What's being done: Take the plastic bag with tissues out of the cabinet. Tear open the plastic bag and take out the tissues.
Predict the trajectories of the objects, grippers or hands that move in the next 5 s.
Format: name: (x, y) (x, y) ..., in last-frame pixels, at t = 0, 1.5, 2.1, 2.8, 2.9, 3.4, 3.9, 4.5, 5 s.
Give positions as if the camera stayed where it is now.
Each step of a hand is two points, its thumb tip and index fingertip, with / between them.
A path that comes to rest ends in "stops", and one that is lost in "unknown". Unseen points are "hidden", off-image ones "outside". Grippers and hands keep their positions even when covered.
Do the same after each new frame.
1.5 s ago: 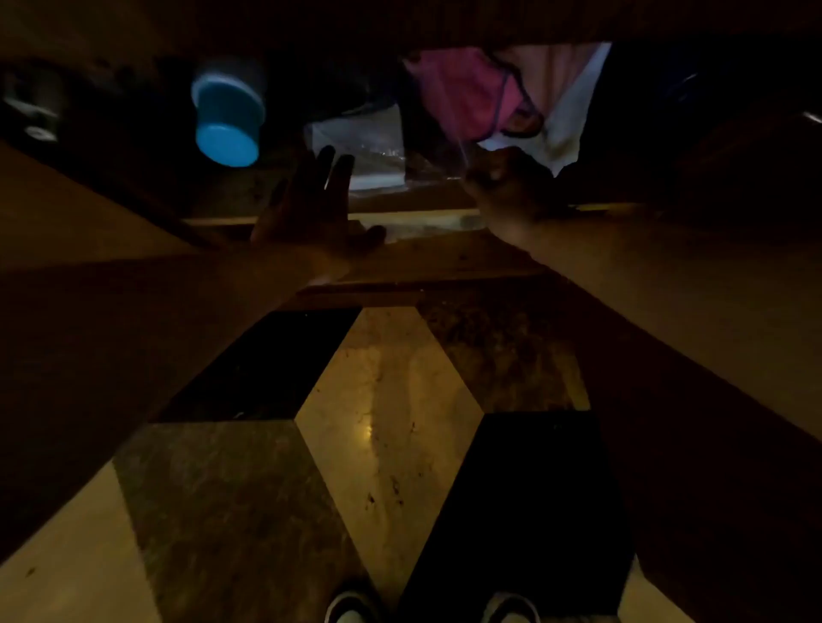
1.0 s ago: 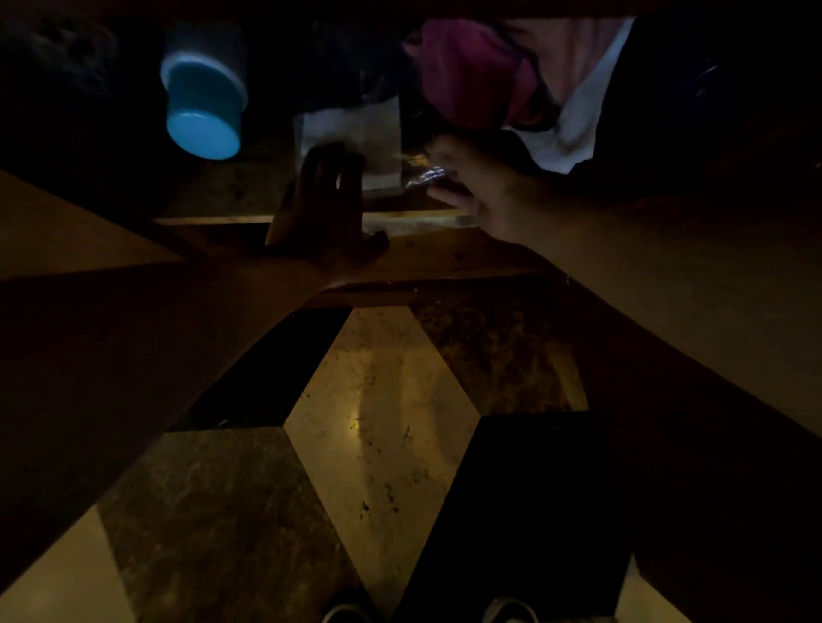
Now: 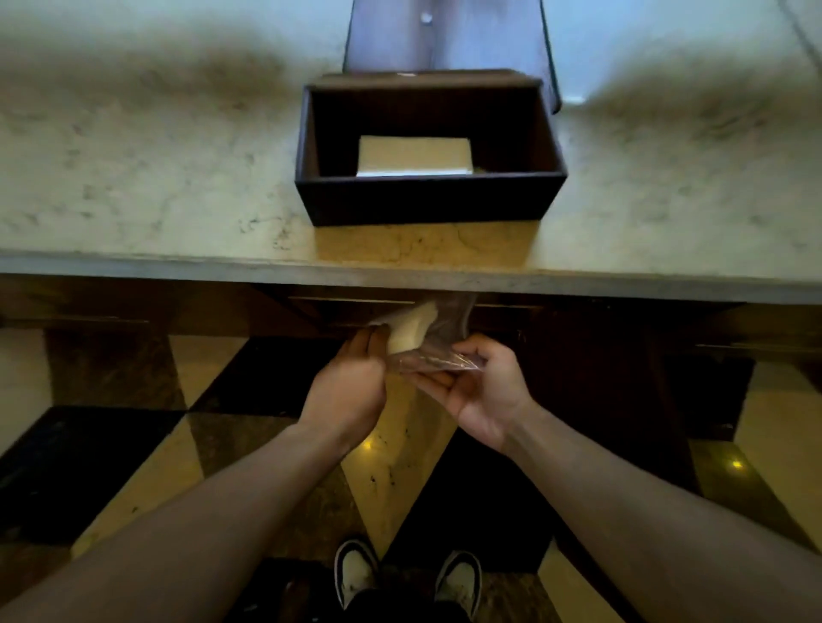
clear plastic zip bag: (426, 334) (194, 45) outside (240, 99) (257, 118) (250, 99) (253, 103) (192, 22) outside
stack of white tissues: (410, 328) (270, 147) (249, 149) (304, 221) (313, 228) (289, 179) (290, 176) (261, 136) (251, 132)
left hand: (379, 366)/(386, 329) (169, 157)/(170, 98) (167, 11)/outside (221, 47)/(244, 59) (243, 57)/(257, 66) (286, 74)/(300, 93) (286, 73)/(296, 85) outside/(212, 23) outside/(196, 27)
right hand: (448, 348)/(414, 342) (151, 53)/(168, 70) outside (217, 25)/(238, 46) (231, 39)/(252, 74) (280, 68)/(285, 63) (291, 75)/(303, 86) outside/(214, 16) outside/(188, 4)

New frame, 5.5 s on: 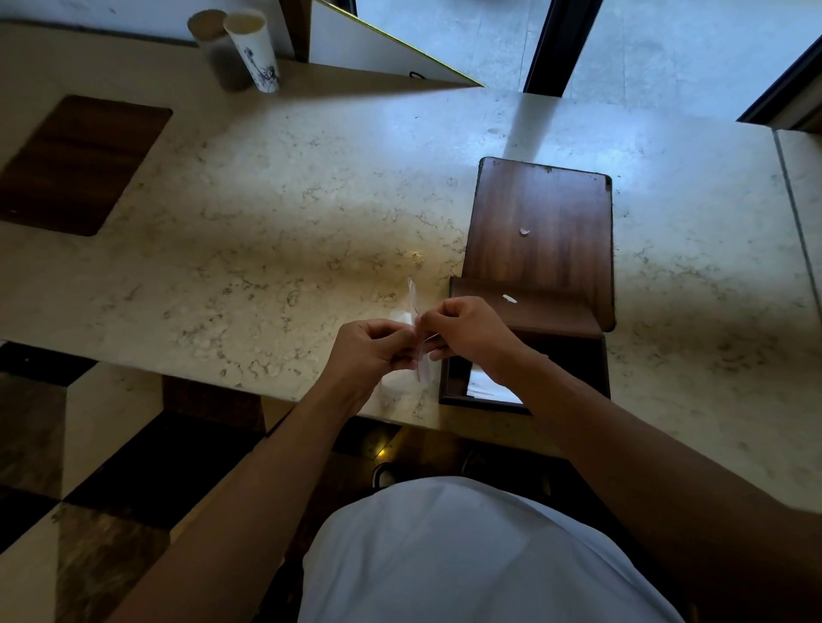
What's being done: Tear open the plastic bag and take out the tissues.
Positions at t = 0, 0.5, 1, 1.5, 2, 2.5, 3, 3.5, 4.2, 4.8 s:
clear plastic zip bag: (414, 334) (412, 344) (422, 354) (418, 334) (416, 342) (420, 340) (416, 319) (424, 331) (419, 347) (424, 346)
stack of white tissues: (402, 321) (400, 328) (416, 337) (414, 327) (415, 337) (415, 337) (402, 319) (401, 335) (398, 349) (422, 339)
left hand: (415, 334)/(418, 338) (414, 343)/(421, 340) (418, 343)/(417, 357) (403, 334)/(389, 356) (385, 332)/(365, 357) (407, 328)/(410, 355) (381, 325)/(370, 332) (380, 337)/(385, 329) (399, 342)/(405, 324) (401, 338)/(408, 327)
right hand: (416, 317)/(417, 330) (417, 331)/(419, 334) (423, 337)/(434, 352) (435, 324)/(458, 340) (448, 314)/(475, 330) (432, 321)/(433, 328) (423, 325)/(421, 293) (458, 321)/(438, 298) (452, 353)/(449, 345) (450, 339)/(450, 335)

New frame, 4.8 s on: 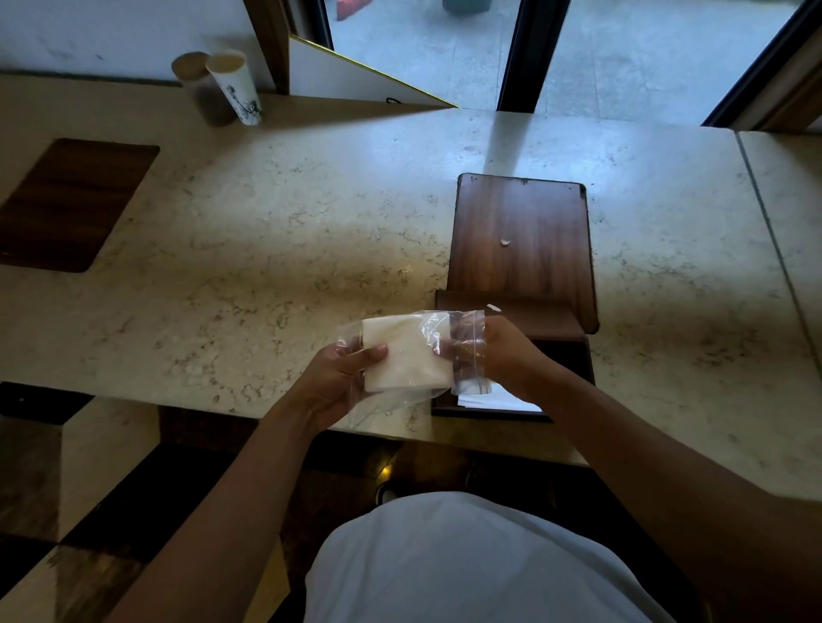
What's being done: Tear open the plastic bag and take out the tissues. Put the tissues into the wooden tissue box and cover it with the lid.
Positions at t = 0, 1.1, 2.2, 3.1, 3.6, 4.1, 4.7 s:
clear plastic zip bag: (411, 358) (356, 360) (377, 346) stops
stack of white tissues: (407, 352) (459, 319) (475, 351) (506, 373) (507, 379) stops
left hand: (387, 352)/(394, 341) (349, 379)/(351, 396) (457, 330)/(459, 332) (475, 361)/(469, 376) (473, 361)/(465, 372) (466, 338)/(462, 342) (432, 311)/(438, 308)
right hand: (434, 350)/(435, 346) (483, 317)/(482, 313) (504, 346)/(500, 336) (537, 363)/(537, 369) (534, 369)/(542, 386) (554, 337)/(559, 358) (578, 323)/(572, 317)

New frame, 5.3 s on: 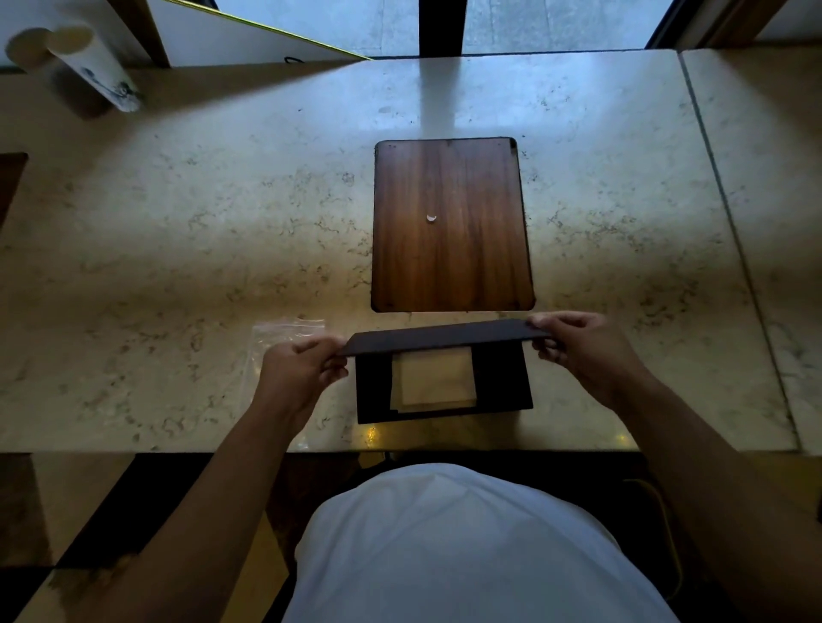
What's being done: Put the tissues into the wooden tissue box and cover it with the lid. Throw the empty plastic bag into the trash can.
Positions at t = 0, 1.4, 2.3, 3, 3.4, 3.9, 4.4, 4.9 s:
wooden tissue box with hinged lid: (443, 372) (443, 371) (446, 332) (447, 360) stops
left hand: (341, 343)/(342, 345) (368, 351)/(373, 370) (360, 332)/(356, 328) (364, 348)/(360, 341) (367, 353)/(363, 344) (356, 349)/(352, 339) (264, 380)/(263, 370) (245, 396)/(236, 386)
right hand: (535, 323)/(528, 325) (527, 332)/(513, 358) (529, 322)/(536, 303) (524, 364)/(529, 342) (524, 365)/(529, 343) (516, 340)/(528, 304) (358, 332)/(350, 315) (304, 384)/(328, 371)

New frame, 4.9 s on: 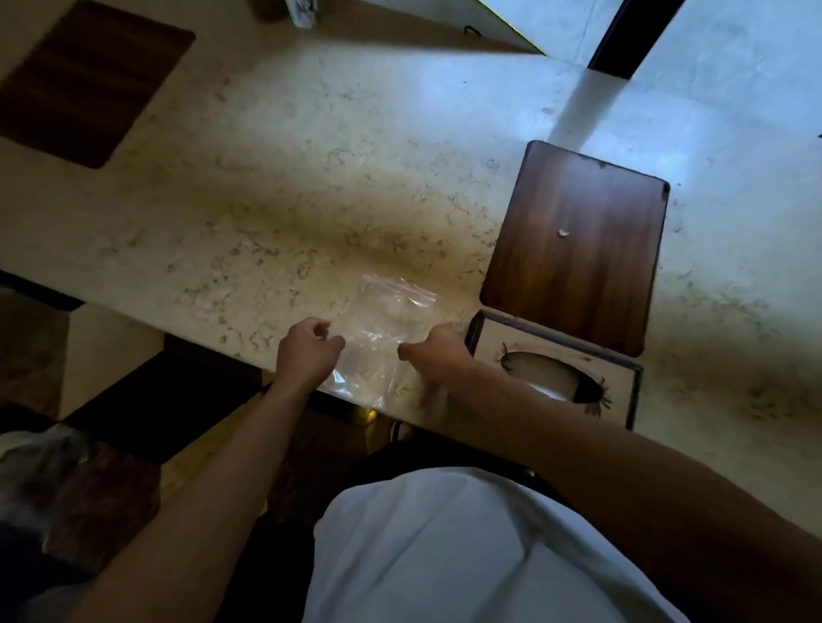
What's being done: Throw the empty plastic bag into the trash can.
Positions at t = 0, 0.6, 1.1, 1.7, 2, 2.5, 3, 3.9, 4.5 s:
clear plastic zip bag: (378, 340) (377, 342) (412, 328) (493, 344) (565, 376) (716, 446) outside outside (633, 621)
left hand: (341, 338)/(330, 326) (348, 335)/(348, 342) (373, 317)/(387, 319) (448, 314)/(472, 318) (525, 339)/(533, 329) (690, 417)/(675, 417) outside outside (638, 602)/(624, 591)
right hand: (401, 348)/(420, 344) (398, 337)/(401, 341) (445, 310)/(430, 314) (562, 332)/(540, 329) (614, 361)/(605, 351) (736, 472)/(765, 465) outside outside outside

